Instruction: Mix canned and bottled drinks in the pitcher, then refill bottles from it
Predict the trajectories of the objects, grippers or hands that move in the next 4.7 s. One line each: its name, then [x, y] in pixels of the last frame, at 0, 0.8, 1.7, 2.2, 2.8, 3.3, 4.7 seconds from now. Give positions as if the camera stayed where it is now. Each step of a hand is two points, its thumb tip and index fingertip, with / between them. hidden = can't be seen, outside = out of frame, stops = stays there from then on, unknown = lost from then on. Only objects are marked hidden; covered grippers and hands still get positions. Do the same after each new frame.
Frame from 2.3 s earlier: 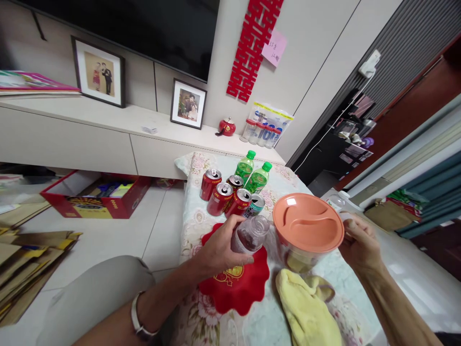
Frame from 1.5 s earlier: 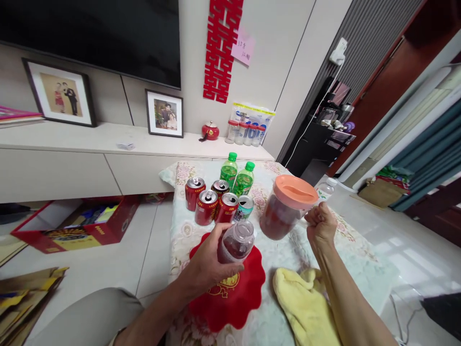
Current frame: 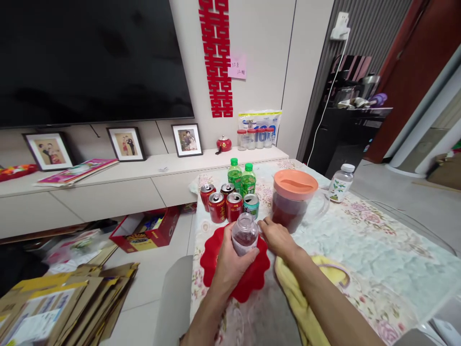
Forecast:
right hand: [258, 234]/[258, 227] [251, 225]/[239, 217] [244, 232]/[243, 221] [247, 231]/[239, 216] [248, 234]/[238, 215] [245, 231]/[235, 213] [254, 214]/[250, 214]

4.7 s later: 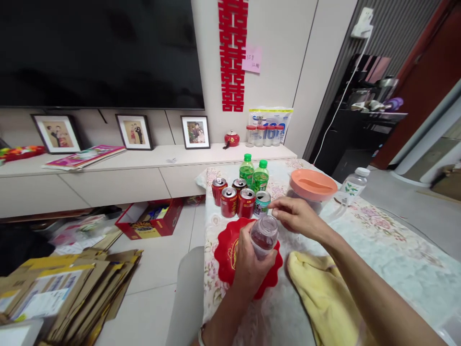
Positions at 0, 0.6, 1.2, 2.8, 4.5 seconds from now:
clear plastic bottle of dark drink: [264, 237] [230, 226] [239, 233] [254, 237] [254, 239]
white bottle cap: hidden [251, 235] hidden [260, 212] [259, 223]
left hand: [270, 249]/[257, 224] [246, 232]/[226, 217] [253, 239]/[234, 221] [260, 247]/[245, 224] [263, 246]/[247, 226]
right hand: [273, 211]/[267, 211] [266, 226]/[260, 227] [258, 238]/[252, 235] [261, 218]/[255, 215] [261, 230]/[259, 229]

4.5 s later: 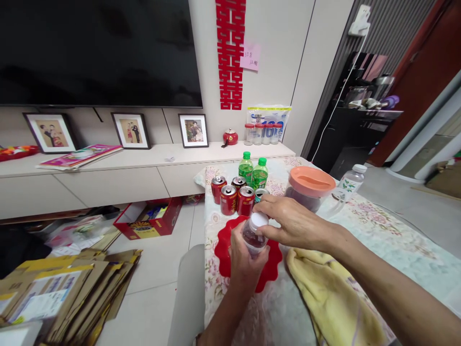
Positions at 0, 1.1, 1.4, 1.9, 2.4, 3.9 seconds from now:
clear plastic bottle of dark drink: [254, 236] [255, 237] [255, 237] [254, 237] [254, 237] [282, 253]
white bottle cap: [259, 219] [258, 219] [257, 221] [259, 221] [259, 221] [282, 227]
yellow towel: [331, 295] [331, 295] [331, 295] [331, 295] [331, 295] [307, 274]
left hand: [263, 243]/[247, 223] [263, 245]/[247, 223] [262, 245]/[247, 223] [263, 244]/[247, 224] [265, 244]/[248, 223] [279, 241]/[289, 234]
right hand: [261, 227]/[260, 225] [250, 227]/[262, 221] [266, 223]/[251, 224] [260, 230]/[254, 225] [255, 231]/[258, 222] [307, 281]/[329, 238]

